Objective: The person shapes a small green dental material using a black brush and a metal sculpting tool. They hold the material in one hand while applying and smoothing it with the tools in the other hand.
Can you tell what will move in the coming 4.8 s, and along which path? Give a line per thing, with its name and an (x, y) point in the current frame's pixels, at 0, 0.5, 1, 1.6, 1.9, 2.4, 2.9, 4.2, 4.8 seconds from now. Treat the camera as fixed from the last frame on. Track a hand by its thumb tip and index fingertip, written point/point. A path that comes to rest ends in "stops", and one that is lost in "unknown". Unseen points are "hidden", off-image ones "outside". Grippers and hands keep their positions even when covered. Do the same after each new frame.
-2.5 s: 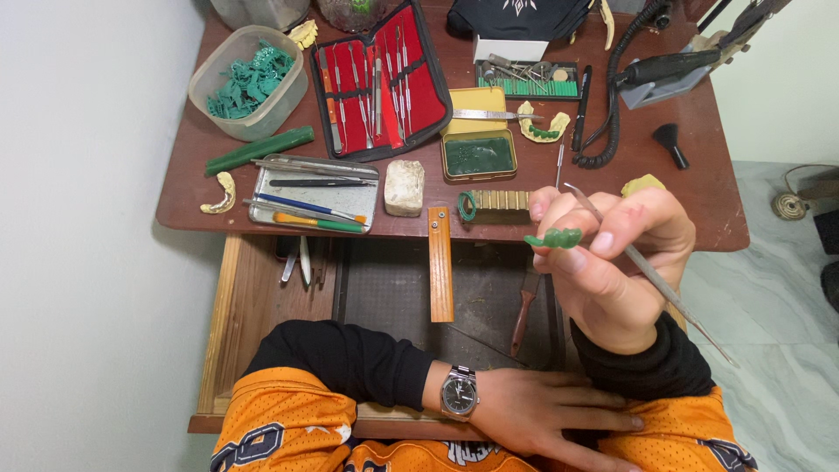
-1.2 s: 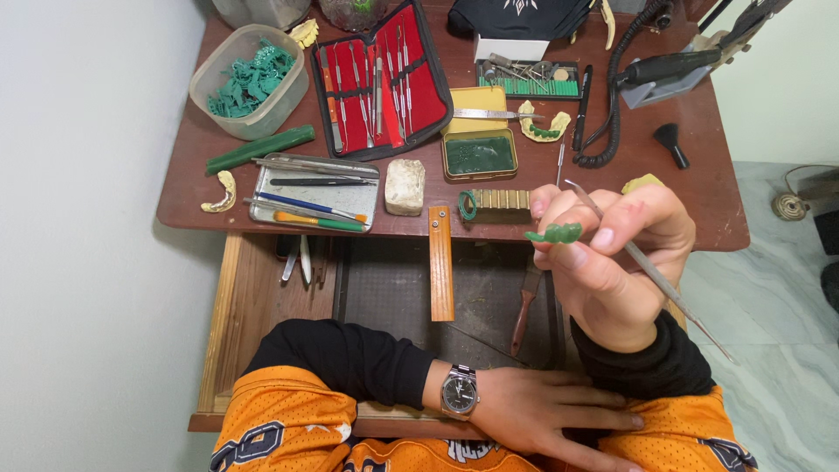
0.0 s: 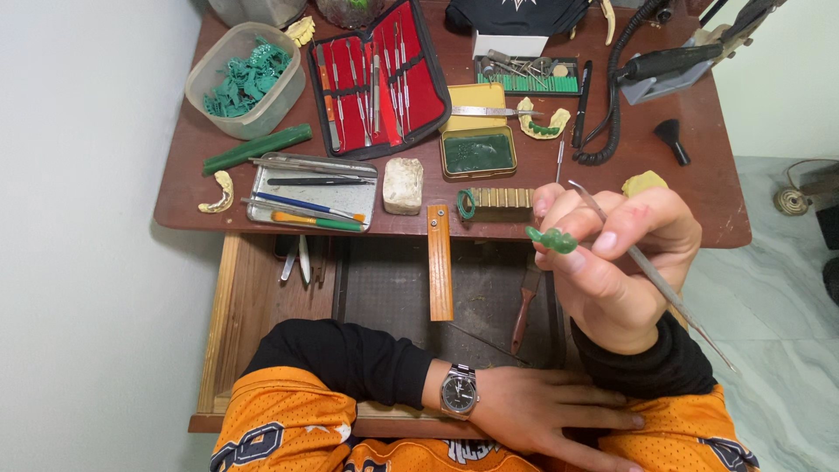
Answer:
small green wax teeth piece: (553, 240) (555, 247) (553, 252) (557, 255) (557, 255) (556, 254) (562, 264) (575, 314) (571, 277)
metal sculpting tool: (653, 273) (652, 275) (651, 278) (652, 280) (652, 280) (653, 281) (656, 287) (658, 306) (669, 304)
left hand: (577, 437)/(623, 466) (578, 441)/(621, 467) (579, 439)/(624, 466) (579, 436)/(625, 467) (577, 441)/(623, 466) (577, 442)/(623, 467) (578, 442)/(623, 467) (580, 440)/(627, 470) (528, 471)/(564, 465)
right hand: (562, 254)/(610, 251) (563, 259)/(612, 254) (563, 261)/(611, 259) (562, 265)/(612, 263) (562, 263)/(611, 261) (562, 265)/(612, 263) (572, 276)/(616, 269) (583, 319)/(630, 309) (583, 291)/(631, 294)

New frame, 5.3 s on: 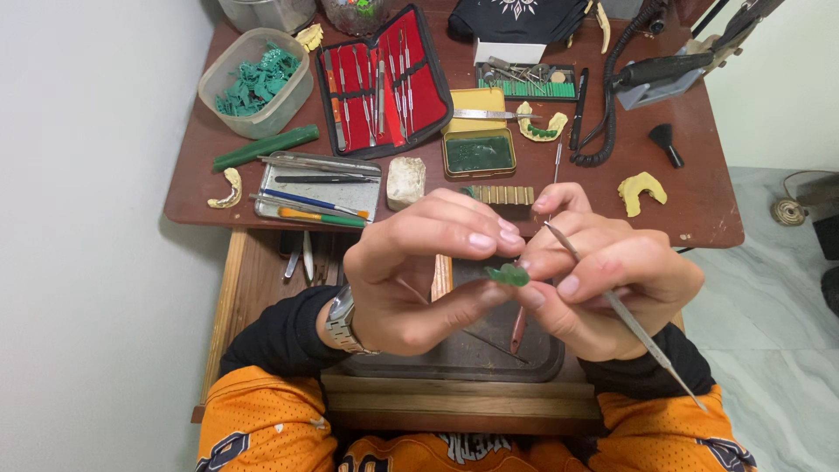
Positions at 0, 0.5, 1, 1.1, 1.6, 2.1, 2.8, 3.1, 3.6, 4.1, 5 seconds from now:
small green wax teeth piece: (507, 274) (489, 277) (498, 276) (496, 283) (505, 290) hidden hidden hidden hidden (512, 308) (516, 307)
metal sculpting tool: (623, 312) (648, 292) (652, 352) (656, 350) (633, 360) (635, 385) (537, 327) (537, 327) (647, 393) (650, 357) (651, 350)
left hand: (507, 292)/(484, 249) (505, 293)/(487, 267) (512, 295)/(490, 267) (510, 292)/(486, 272) (512, 300)/(488, 290) (488, 322)/(497, 317) (490, 326)/(499, 320) (487, 326)/(500, 320) (493, 323)/(502, 318) (512, 327)/(498, 312) (497, 327)/(502, 319)
right hand: (527, 289)/(577, 283) (682, 290)/(611, 267) (557, 324)/(606, 323) (576, 324)/(630, 323) (544, 337)/(594, 337) (532, 339)/(583, 343) (530, 341)/(583, 349) (527, 343)/(586, 351) (532, 346)/(585, 347) (555, 332)/(608, 327) (558, 328)/(596, 324)

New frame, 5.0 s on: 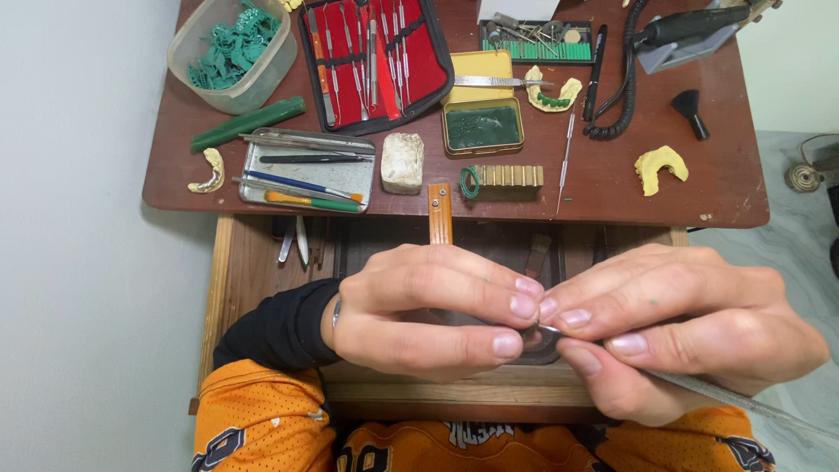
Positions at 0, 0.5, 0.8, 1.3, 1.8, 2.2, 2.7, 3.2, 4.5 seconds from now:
small green wax teeth piece: (528, 329) (528, 329) (527, 329) (527, 328) (526, 328) (526, 328) (524, 327) (513, 318) (282, 143)
metal sculpting tool: (688, 383) (687, 383) (688, 384) (687, 384) (687, 385) (688, 385) (687, 388) (708, 378) (374, 32)
left hand: (506, 351)/(512, 343) (507, 349)/(512, 346) (506, 351)/(512, 343) (504, 350)/(511, 346) (506, 349)/(513, 346) (509, 342)/(512, 343) (507, 346)/(515, 343) (520, 355)/(498, 300) (297, 163)/(252, 110)
right hand: (575, 347)/(622, 348) (569, 348)/(613, 348) (569, 349)/(613, 349) (571, 351)/(617, 347) (569, 349)/(620, 349) (572, 350)/(617, 350) (569, 348)/(617, 353) (596, 350)/(651, 344) (358, 78)/(392, 81)

